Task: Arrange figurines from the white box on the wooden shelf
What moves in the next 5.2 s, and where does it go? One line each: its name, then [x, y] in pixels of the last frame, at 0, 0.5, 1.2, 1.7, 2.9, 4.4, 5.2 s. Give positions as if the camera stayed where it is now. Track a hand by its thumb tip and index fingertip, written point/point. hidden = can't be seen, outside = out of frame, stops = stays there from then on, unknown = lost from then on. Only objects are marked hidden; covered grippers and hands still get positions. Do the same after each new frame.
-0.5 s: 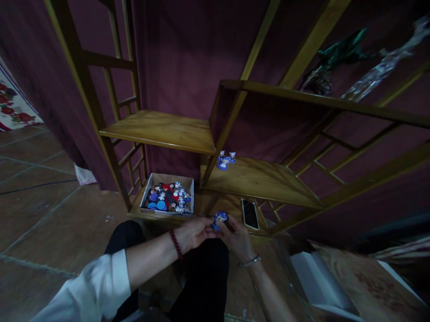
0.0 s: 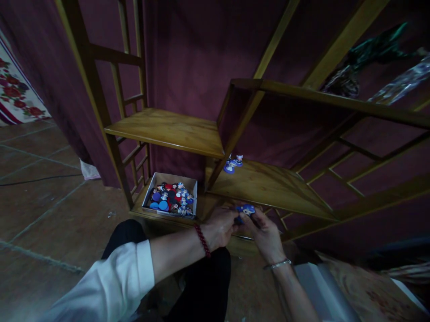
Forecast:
blue and white figurine with light blue base: [245, 212] [248, 193] [247, 187] hidden [247, 192] [244, 185] [245, 174]
left hand: [243, 213]/[242, 211] [249, 198]/[248, 194] [243, 196]/[244, 186] [222, 214]/[234, 206] [186, 195]/[188, 193] [239, 192]/[246, 185] [230, 175]/[230, 167]
right hand: [241, 215]/[240, 205] [245, 196]/[246, 189] [242, 190]/[243, 187] unknown

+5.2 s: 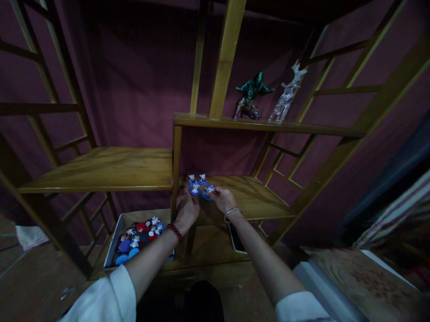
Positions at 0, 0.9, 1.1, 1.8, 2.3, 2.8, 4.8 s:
left hand: [192, 199]/[191, 190] [198, 190]/[194, 183] [202, 188]/[195, 182] [201, 187]/[194, 181] [202, 185]/[197, 180] [202, 185]/[198, 180] [199, 189]/[195, 183]
right hand: [208, 193]/[208, 195] [206, 189]/[208, 189] [207, 190]/[209, 190] [215, 183]/[211, 179] [206, 181]/[204, 177] [204, 181]/[203, 177] [194, 181]/[190, 177]

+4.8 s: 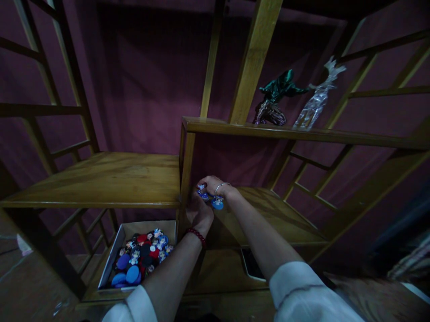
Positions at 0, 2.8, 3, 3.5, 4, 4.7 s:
right hand: [202, 193]/[197, 188] [207, 186]/[202, 178] [202, 189]/[197, 181] [202, 189]/[199, 185] [202, 190]/[199, 186] [214, 193]/[210, 185]

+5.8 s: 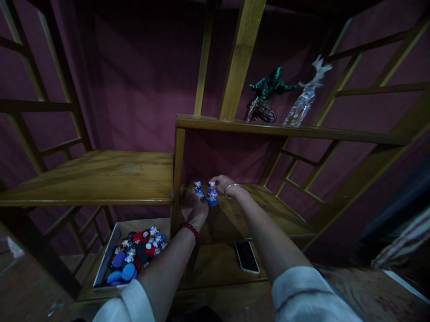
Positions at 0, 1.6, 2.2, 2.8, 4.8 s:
blue and white figurine with purple base: [200, 193] [199, 196] [199, 196] [199, 196] [191, 192]
left hand: [201, 201]/[198, 190] [202, 210]/[197, 195] [195, 245]/[201, 228] [194, 219]/[191, 203] [194, 200]/[191, 196]
right hand: [212, 189]/[209, 184] [218, 186]/[215, 180] [208, 215]/[203, 209] [212, 212]/[209, 208] [213, 205]/[211, 194]

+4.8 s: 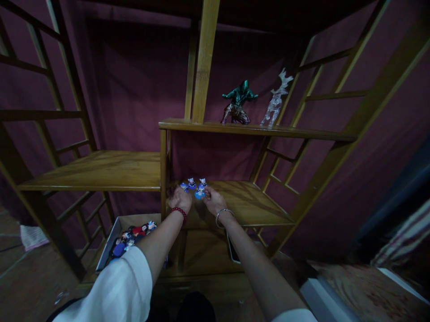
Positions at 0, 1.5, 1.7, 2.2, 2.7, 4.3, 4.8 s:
blue and white figurine with light blue base: [200, 192] [201, 192] [200, 192] [200, 191] [189, 188] hidden hidden
left hand: [186, 193]/[183, 190] [181, 186]/[180, 184] [185, 187]/[181, 185] [188, 202]/[188, 193] [184, 204]/[187, 194] stops
right hand: [202, 198]/[202, 189] [203, 199]/[202, 188] [203, 198]/[202, 188] [200, 194]/[200, 189] [188, 193]/[187, 188] unknown

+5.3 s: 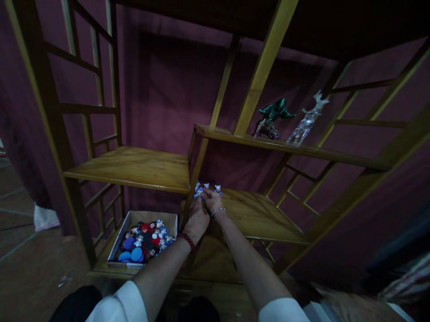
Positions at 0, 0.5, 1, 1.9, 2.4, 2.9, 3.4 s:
left hand: [201, 209]/[204, 196] [203, 215]/[208, 203] [199, 239]/[209, 226] [160, 267]/[166, 262] [134, 263]/[141, 258] [136, 254]/[143, 250] [144, 253]/[149, 249]
right hand: [202, 195]/[200, 191] [207, 201]/[206, 194] [206, 216]/[206, 209] [163, 263]/[155, 254] [161, 254]/[157, 250] unknown

